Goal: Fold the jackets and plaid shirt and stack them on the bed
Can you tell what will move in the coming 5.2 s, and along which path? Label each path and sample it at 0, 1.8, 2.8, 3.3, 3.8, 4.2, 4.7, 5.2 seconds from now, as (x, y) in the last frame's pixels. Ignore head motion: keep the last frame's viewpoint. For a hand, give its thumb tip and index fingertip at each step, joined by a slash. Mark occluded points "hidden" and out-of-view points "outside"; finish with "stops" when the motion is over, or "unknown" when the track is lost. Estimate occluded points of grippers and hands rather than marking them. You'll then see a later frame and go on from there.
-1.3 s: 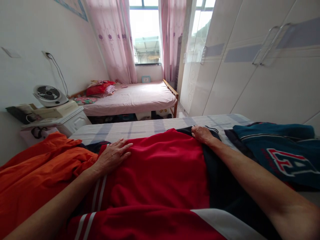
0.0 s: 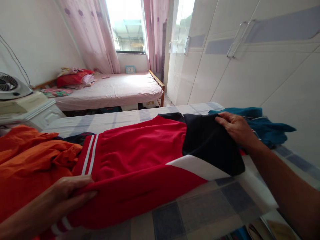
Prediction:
red, black and white zip jacket: (153, 163) (151, 161) (157, 158) (154, 158) (155, 160) (156, 161) (159, 163) (153, 162)
right hand: (213, 118)/(210, 119) (216, 163)/(210, 158) (209, 158)/(203, 158) (209, 158)/(203, 158) (209, 158)/(204, 157) (209, 158)/(205, 157) (210, 164)/(205, 160) (221, 159)/(211, 161)

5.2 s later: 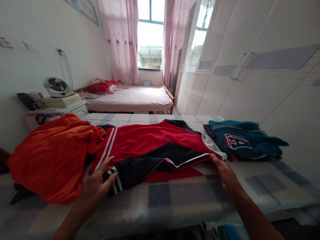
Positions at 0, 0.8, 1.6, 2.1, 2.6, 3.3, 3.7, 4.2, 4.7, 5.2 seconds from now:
red, black and white zip jacket: (155, 152) (159, 149) (159, 152) (159, 152) (157, 146) (159, 146) (159, 151) (160, 152) (158, 152) (159, 156)
right hand: (210, 156)/(203, 159) (209, 159)/(206, 162) (194, 164)/(190, 162) (171, 125)/(171, 123) (166, 120)/(165, 119) (159, 121)/(158, 120) (182, 123)/(184, 122) (184, 123)/(184, 123) (198, 130)/(197, 127) (207, 141)/(201, 138)

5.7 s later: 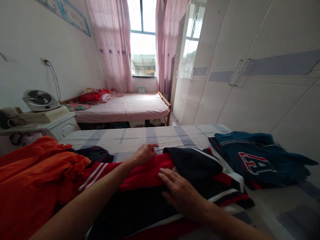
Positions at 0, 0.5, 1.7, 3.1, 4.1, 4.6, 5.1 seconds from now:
red, black and white zip jacket: (160, 187) (173, 178) (165, 188) (162, 189) (161, 188) (163, 185) (130, 194)
left hand: (156, 154)/(159, 148) (172, 132)/(176, 128) (146, 139)/(145, 139) (123, 189)/(126, 171) (173, 222)/(169, 192) (201, 192)/(194, 178) (108, 187)/(132, 174)
right hand: (164, 191)/(157, 175) (158, 202)/(155, 181) (203, 157)/(203, 155) (194, 162)/(191, 152) (241, 181)/(236, 181) (234, 175)/(229, 174) (106, 183)/(105, 171)

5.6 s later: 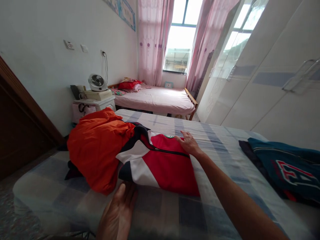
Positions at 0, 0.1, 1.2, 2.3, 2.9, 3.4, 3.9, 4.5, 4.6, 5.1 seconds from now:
red, black and white zip jacket: (161, 162) (162, 162) (230, 181) (215, 175) (307, 119) (291, 130) (275, 142) stops
orange jacket: (98, 145) (98, 145) (98, 145) (98, 145) (98, 145) (98, 145) (98, 145) (108, 146) (108, 145) (106, 139)
left hand: (125, 187)/(126, 176) (131, 180)/(130, 170) (180, 151)/(176, 141) (177, 155)/(173, 146) (173, 150)/(171, 146) (173, 152)/(172, 150) (177, 153)/(176, 150) (97, 125)/(91, 130) (95, 122)/(92, 125) (169, 123)/(170, 122)
right hand: (175, 137)/(178, 132) (176, 136)/(178, 135) (229, 175)/(223, 182) (210, 156)/(206, 159) outside/(316, 117) unknown

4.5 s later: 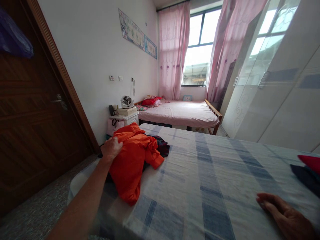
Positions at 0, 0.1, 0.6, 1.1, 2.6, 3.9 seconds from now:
orange jacket: (133, 157) (133, 156) (134, 151) (138, 156) (218, 188) (222, 192)
left hand: (126, 138)/(122, 142) (125, 136)/(122, 138) (188, 139)/(190, 138) (121, 142)/(115, 145) (193, 192)/(192, 190) (167, 138)/(165, 133)
right hand: (262, 199)/(257, 197) (262, 199)/(257, 197) (262, 200)/(258, 198) (261, 199)/(254, 197) outside outside

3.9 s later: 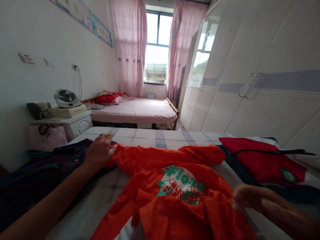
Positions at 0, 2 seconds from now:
orange jacket: (173, 190) (158, 190)
right hand: (245, 190)/(231, 187) (220, 150)/(217, 149)

